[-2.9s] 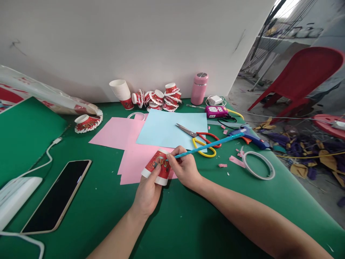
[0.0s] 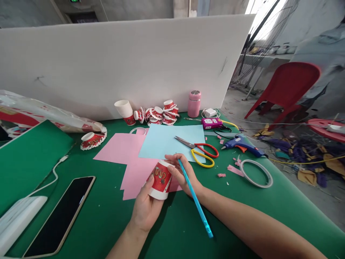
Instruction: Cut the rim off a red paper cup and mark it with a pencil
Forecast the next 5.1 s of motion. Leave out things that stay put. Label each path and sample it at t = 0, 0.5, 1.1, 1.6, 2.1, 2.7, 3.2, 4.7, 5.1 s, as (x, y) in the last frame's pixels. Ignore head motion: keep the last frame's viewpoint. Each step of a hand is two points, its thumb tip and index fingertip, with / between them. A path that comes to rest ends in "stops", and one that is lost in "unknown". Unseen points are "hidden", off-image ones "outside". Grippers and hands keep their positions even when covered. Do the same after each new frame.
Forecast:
blue pencil: (193, 195) (204, 184) (201, 159) (204, 160) (200, 162) (200, 162) (201, 162) (202, 160) (203, 160)
left hand: (153, 173)/(156, 163) (153, 172)/(156, 166) (159, 173)/(159, 165) (159, 173)/(160, 166) stops
right hand: (169, 166)/(170, 160) (181, 153)/(176, 149) (169, 163)/(170, 167) (171, 162)/(172, 166) (166, 168)/(169, 170) (166, 168)/(169, 171) (166, 168)/(168, 171) (168, 168)/(171, 173) (169, 169)/(172, 173)

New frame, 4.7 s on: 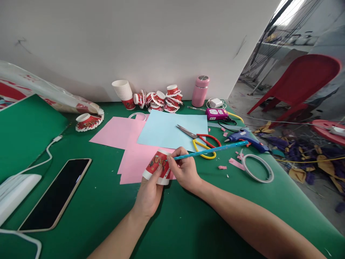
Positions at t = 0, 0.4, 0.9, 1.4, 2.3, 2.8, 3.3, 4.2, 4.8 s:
right hand: (169, 157)/(172, 161) (170, 157)/(173, 161) (168, 157)/(171, 161) (168, 157)/(170, 160) (170, 157)/(174, 161) (169, 157)/(172, 160) (169, 157)/(173, 160) (168, 157)/(172, 160) (174, 151)/(175, 154)

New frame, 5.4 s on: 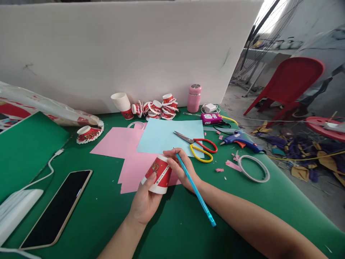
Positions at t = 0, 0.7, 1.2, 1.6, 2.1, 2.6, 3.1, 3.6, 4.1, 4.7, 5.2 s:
blue pencil: (194, 187) (203, 153) (201, 155) (200, 155) (199, 156) (199, 156) (200, 156) (202, 155) (199, 156) (200, 155) (202, 155)
left hand: (155, 169)/(158, 161) (157, 167)/(158, 159) (161, 168)/(161, 159) stops
right hand: (168, 159)/(169, 155) (171, 154)/(163, 158) (167, 158)/(168, 163) (166, 160)/(168, 165) (165, 160)/(166, 165) (166, 161)/(167, 166) (166, 161)/(168, 167) stops

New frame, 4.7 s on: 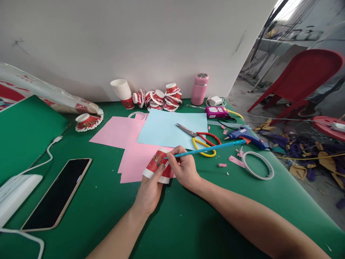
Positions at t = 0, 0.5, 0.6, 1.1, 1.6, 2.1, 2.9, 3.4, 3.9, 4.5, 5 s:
blue pencil: (205, 149) (207, 149) (206, 149) (203, 150) (206, 149) (208, 149) (205, 149) (207, 148) (205, 150) (216, 157) (194, 182)
right hand: (169, 154)/(171, 160) (169, 154)/(171, 160) (169, 154)/(171, 160) (167, 154)/(168, 159) (169, 154)/(172, 160) (169, 154)/(172, 160) (169, 153)/(171, 160) (170, 154)/(172, 159) (169, 154)/(171, 160) (178, 147)/(174, 148) (169, 154)/(168, 146)

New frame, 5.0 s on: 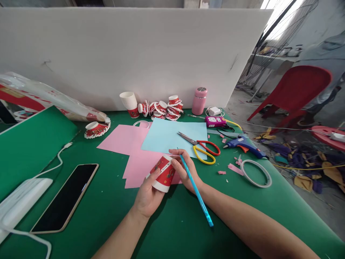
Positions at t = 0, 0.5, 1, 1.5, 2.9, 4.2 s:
blue pencil: (195, 187) (201, 181) (206, 158) (196, 151) stops
right hand: (171, 160)/(171, 153) (183, 149)/(179, 145) (171, 151)/(165, 152) (167, 155)/(168, 160) stops

